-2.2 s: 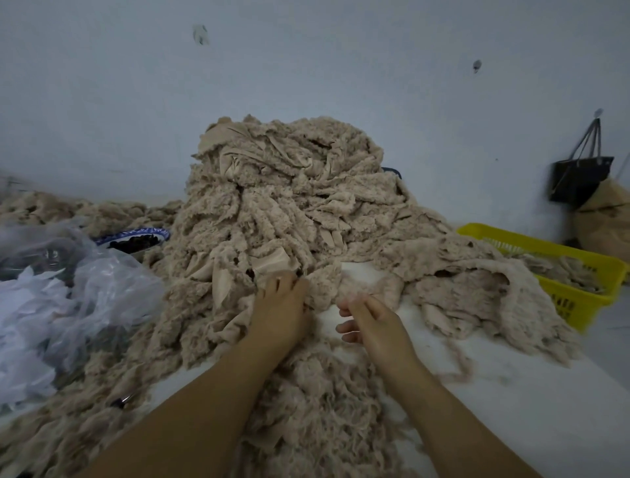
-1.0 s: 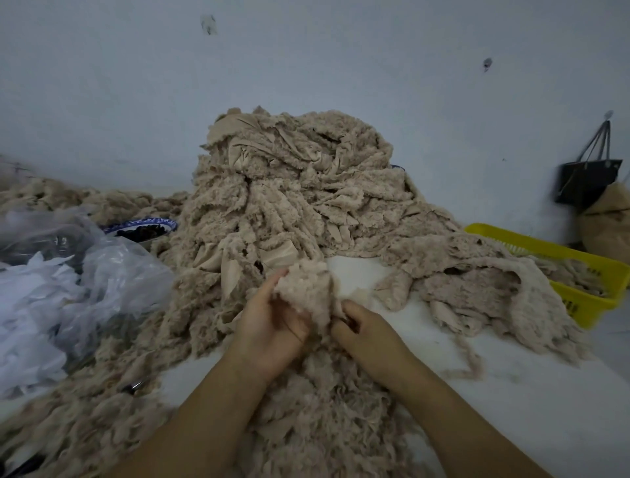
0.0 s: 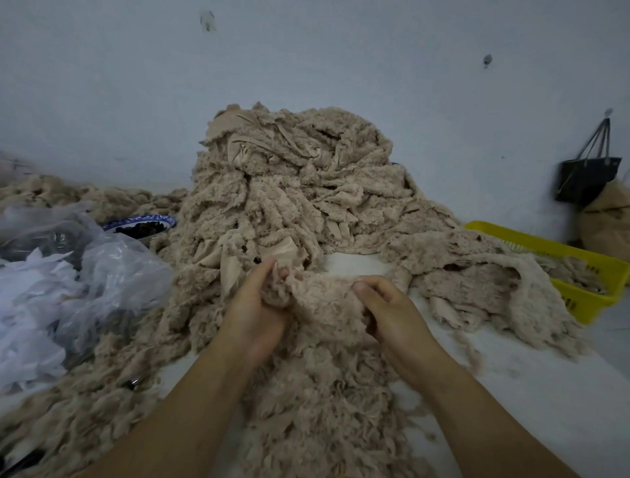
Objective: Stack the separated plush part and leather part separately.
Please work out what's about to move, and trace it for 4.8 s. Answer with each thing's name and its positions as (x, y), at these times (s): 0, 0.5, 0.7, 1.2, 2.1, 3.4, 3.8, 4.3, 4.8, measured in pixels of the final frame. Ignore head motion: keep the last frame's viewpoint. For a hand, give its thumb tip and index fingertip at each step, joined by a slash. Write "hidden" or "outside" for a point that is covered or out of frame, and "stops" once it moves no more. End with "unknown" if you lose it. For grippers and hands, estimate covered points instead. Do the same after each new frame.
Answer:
small beige plush scrap: (323, 301) (347, 299) (341, 311) hidden hidden hidden hidden hidden hidden
beige plush fabric piece: hidden hidden hidden (286, 264) (323, 265) (316, 294) (268, 291) (358, 345) (336, 314)
left hand: (277, 256)/(304, 261) (337, 277)/(353, 287) (305, 270)/(325, 293) (277, 282)/(272, 280) (320, 269)/(325, 295) (297, 258)/(322, 260) (247, 249)/(266, 253) (366, 309)/(370, 327) (343, 281)/(356, 276)
right hand: (355, 282)/(345, 290) (341, 297)/(340, 293) (342, 304)/(337, 304) (371, 281)/(363, 284) (363, 298)/(348, 298) (340, 303)/(351, 322) (393, 262)/(386, 306) (356, 280)/(343, 291) (340, 278)/(318, 287)

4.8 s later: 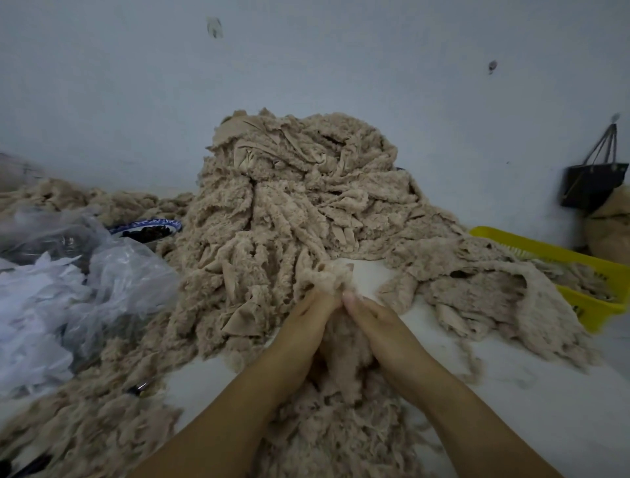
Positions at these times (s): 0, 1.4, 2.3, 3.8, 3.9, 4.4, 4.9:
beige plush fabric piece: (341, 320) (354, 312) (317, 297) (305, 283) (313, 285) (339, 301) (535, 312)
left hand: (348, 288)/(361, 283) (352, 304)/(355, 303) (297, 284)/(306, 298) (292, 278)/(305, 273) (302, 278)/(314, 276) (329, 274)/(344, 280) (305, 302)/(301, 303)
right hand: (345, 285)/(323, 293) (372, 276)/(354, 285) (413, 280)/(406, 282) (346, 292)/(348, 288) (350, 287)/(346, 276) (345, 318)/(335, 301) (350, 301)/(341, 307)

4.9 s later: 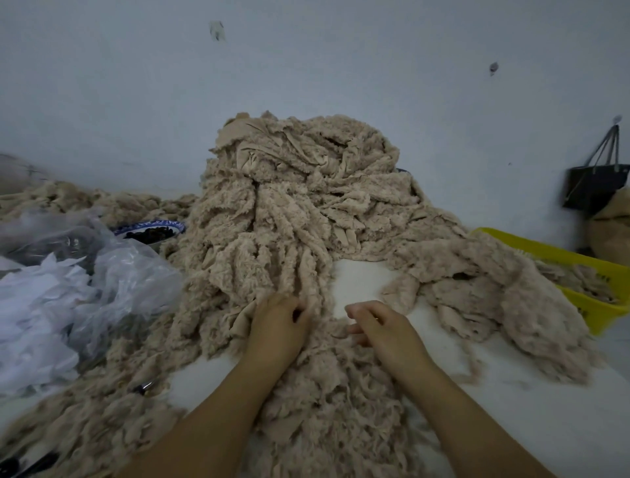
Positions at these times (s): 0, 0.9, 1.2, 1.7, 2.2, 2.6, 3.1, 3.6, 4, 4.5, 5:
beige plush strip with smooth backing: hidden (328, 278) (308, 286) (351, 270) (321, 297) (328, 301) (332, 282) (343, 282) (309, 296) (310, 307) (362, 287)
left hand: (308, 304)/(303, 305) (333, 290)/(339, 311) (300, 277)/(300, 291) (251, 265)/(271, 266) (319, 282)/(324, 287) (292, 272)/(300, 269) (371, 321)/(355, 339) (374, 329)/(352, 353) (293, 274)/(307, 288) (261, 279)/(269, 278) (323, 278)/(328, 291)
right hand: (353, 303)/(344, 310) (362, 280)/(365, 315) (326, 305)/(328, 344) (379, 282)/(384, 318) (338, 322)/(339, 343) (364, 301)/(360, 320) (353, 289)/(329, 310) (352, 295)/(348, 318) (305, 325)/(328, 352) (339, 298)/(328, 321) (347, 298)/(359, 316)

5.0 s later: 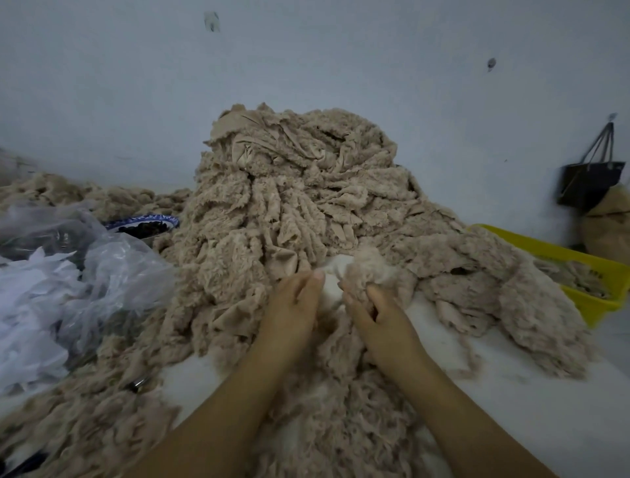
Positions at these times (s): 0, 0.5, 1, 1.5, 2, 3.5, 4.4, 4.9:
beige plush strip with smooth backing: (359, 281) (319, 291) (334, 281) (334, 307) (332, 306) (338, 311) (351, 305) (329, 310)
left hand: (320, 272)/(325, 285) (282, 263)/(298, 268) (261, 265)/(276, 271) (338, 281)/(342, 281) (327, 277)/(337, 277) (364, 294)/(366, 294) (348, 263)/(354, 300) (323, 261)/(339, 278)
right hand: (345, 292)/(356, 311) (345, 313)/(343, 314) (384, 276)/(370, 287) (362, 275)/(343, 299) (367, 270)/(352, 299) (367, 271)/(365, 306) (406, 270)/(397, 280) (332, 286)/(336, 307)

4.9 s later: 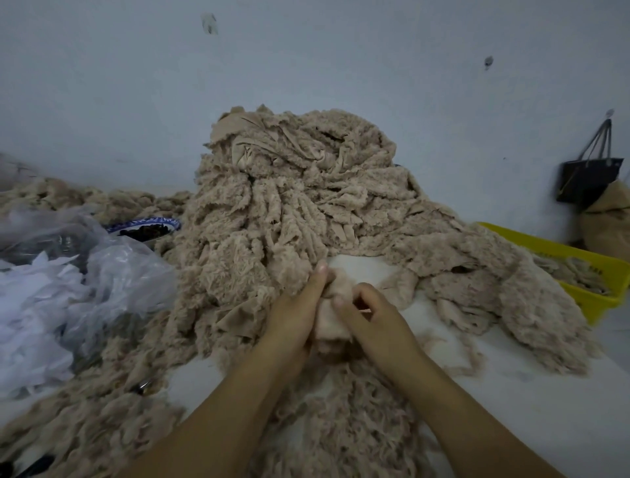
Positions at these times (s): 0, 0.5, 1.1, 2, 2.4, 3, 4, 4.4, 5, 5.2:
beige plush strip with smooth backing: (333, 310) (337, 305) (370, 283) (488, 237) hidden hidden hidden hidden hidden hidden
beige furry fabric strip: hidden hidden hidden hidden hidden hidden (308, 282) (312, 295) (348, 299) (353, 302)
left hand: (325, 262)/(342, 279) (266, 260)/(305, 261) (325, 262)/(344, 271) (323, 310)/(327, 317) (319, 310)/(319, 294) (314, 298)/(317, 299) (306, 286)/(306, 279) (293, 289)/(300, 294) (347, 292)/(349, 303) (346, 292)/(348, 302)
right hand: (335, 286)/(339, 307) (405, 277)/(406, 288) (375, 267)/(367, 264) (336, 318)/(328, 327) (345, 310)/(345, 331) (348, 308)/(345, 325) (347, 308)/(343, 325) (347, 310)/(345, 327) (361, 311)/(346, 314) (355, 312)/(339, 301)

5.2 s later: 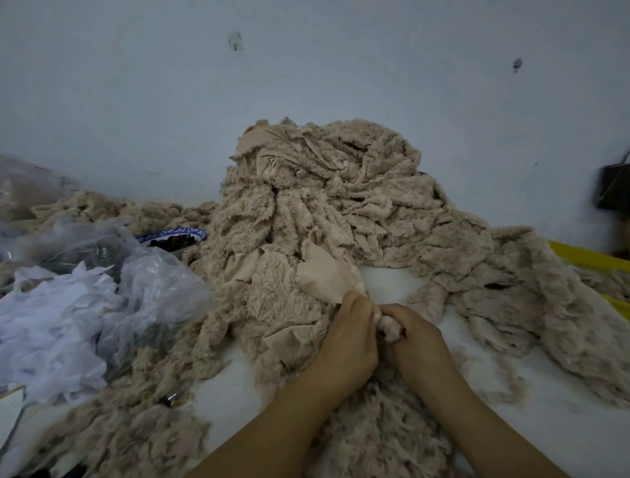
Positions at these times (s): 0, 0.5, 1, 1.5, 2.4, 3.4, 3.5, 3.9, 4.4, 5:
beige furry fabric strip: (379, 317) (358, 326) (385, 310) (412, 318) (360, 329) (385, 314) (375, 314) (379, 312) (390, 305) (374, 313)
left hand: (372, 307)/(374, 317) (329, 304)/(329, 279) (367, 313)/(380, 307) (411, 317)/(405, 332) (349, 287)/(360, 299) (382, 299)/(375, 323) (366, 291)/(370, 315) (374, 287)/(380, 298) (371, 312)/(389, 312) (364, 291)/(377, 286)
right hand: (381, 328)/(365, 316) (385, 326)/(353, 315) (396, 291)/(368, 316) (419, 290)/(396, 296) (364, 314)/(378, 338) (397, 304)/(390, 304) (386, 309)/(382, 311) (373, 324)/(372, 330) (384, 302)/(374, 313) (414, 283)/(382, 299)

